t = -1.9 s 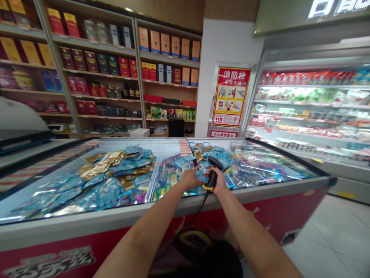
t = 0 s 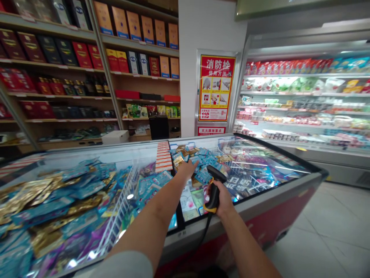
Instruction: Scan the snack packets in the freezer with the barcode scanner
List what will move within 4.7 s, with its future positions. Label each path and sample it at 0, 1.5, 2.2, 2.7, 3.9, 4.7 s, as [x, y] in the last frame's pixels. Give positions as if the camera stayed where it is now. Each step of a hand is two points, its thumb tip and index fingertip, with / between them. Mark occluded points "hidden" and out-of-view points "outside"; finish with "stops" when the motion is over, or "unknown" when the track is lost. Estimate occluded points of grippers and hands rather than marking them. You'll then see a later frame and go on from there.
black and yellow barcode scanner: [215, 186] [225, 185] [224, 185] [222, 187] [221, 187] [219, 187]
bunch of blue and gold snack packets: [155, 188] [155, 188] [155, 188] [159, 210] stops
left hand: [191, 169]/[198, 161] [217, 188]/[213, 167] [188, 174]/[201, 166] [153, 209]/[168, 190] [169, 171]/[168, 161] [187, 164]/[193, 159]
right hand: [213, 180]/[211, 182] [224, 180]/[223, 182] [223, 180]/[222, 181] [221, 179]/[220, 182] [219, 181]/[217, 181] [216, 180]/[215, 182]

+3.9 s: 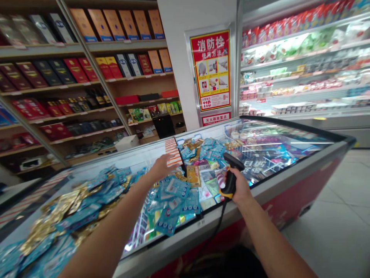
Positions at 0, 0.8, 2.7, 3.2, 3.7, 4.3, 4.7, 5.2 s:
black and yellow barcode scanner: [232, 174] [230, 174] [239, 170] [237, 170] [226, 173] [209, 176] [197, 179] [197, 176]
bunch of blue and gold snack packets: [193, 148] [195, 146] [201, 156] [199, 163] [198, 172] [183, 181] [166, 190] [164, 191]
gold snack packet: hidden hidden hidden [204, 188] [204, 188] [204, 188] [187, 200] [189, 190]
left hand: [178, 166]/[176, 157] [195, 156]/[200, 151] [205, 153]/[203, 151] unknown
right hand: [229, 168]/[228, 169] [226, 168]/[225, 170] [236, 165]/[232, 167] [234, 165]/[231, 166] [222, 169]/[220, 171] [206, 172]/[205, 173] [194, 175]/[193, 177] [195, 172]/[194, 175]

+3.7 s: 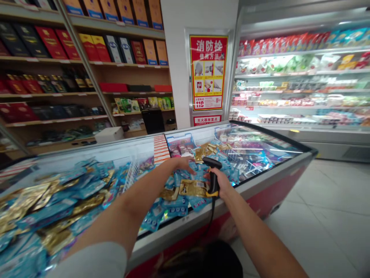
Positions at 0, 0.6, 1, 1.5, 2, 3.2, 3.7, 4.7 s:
black and yellow barcode scanner: [213, 173] [197, 175] [186, 178] [186, 174] [189, 170] [168, 212] stops
bunch of blue and gold snack packets: [186, 171] [171, 179] [155, 186] [151, 187] [149, 185] hidden hidden hidden
gold snack packet: [193, 188] [193, 188] [172, 199] [174, 190] [170, 184] [148, 184] [148, 185] [145, 189]
left hand: [194, 175]/[196, 162] [172, 174]/[172, 165] [152, 187]/[151, 180] [168, 204]/[163, 186] [161, 197]/[154, 186] [137, 203]/[138, 195] stops
right hand: [210, 169]/[208, 171] [194, 171]/[193, 173] [183, 173]/[182, 176] [184, 171]/[183, 173] [187, 165]/[186, 169] [161, 217]/[163, 217] [162, 215]/[166, 218] [163, 215]/[167, 220]

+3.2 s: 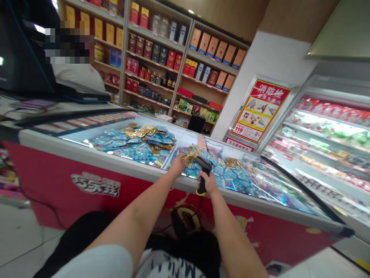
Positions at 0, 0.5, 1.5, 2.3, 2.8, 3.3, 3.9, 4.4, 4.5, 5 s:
gold snack packet: [190, 156] [190, 156] [190, 156] [187, 154] [185, 152] [169, 151] [160, 154] [160, 159] stops

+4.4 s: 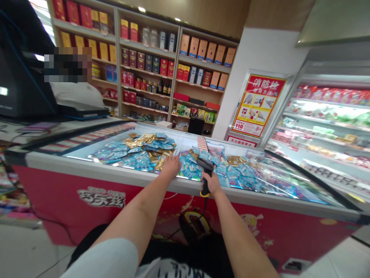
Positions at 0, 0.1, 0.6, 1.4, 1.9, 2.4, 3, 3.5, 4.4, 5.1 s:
blue snack packet: [187, 167] [187, 167] [186, 166] [164, 156] hidden hidden hidden hidden hidden hidden
blue snack packet: hidden hidden hidden hidden [183, 160] [183, 160] [170, 153] hidden hidden hidden
blue snack packet: hidden hidden hidden hidden hidden hidden hidden hidden [185, 164] [164, 149]
left hand: [180, 163]/[179, 158] [183, 164]/[182, 160] [184, 168]/[180, 160] [159, 161]/[160, 151] [179, 165]/[178, 160] [180, 165]/[177, 166] [167, 157]/[168, 158] unknown

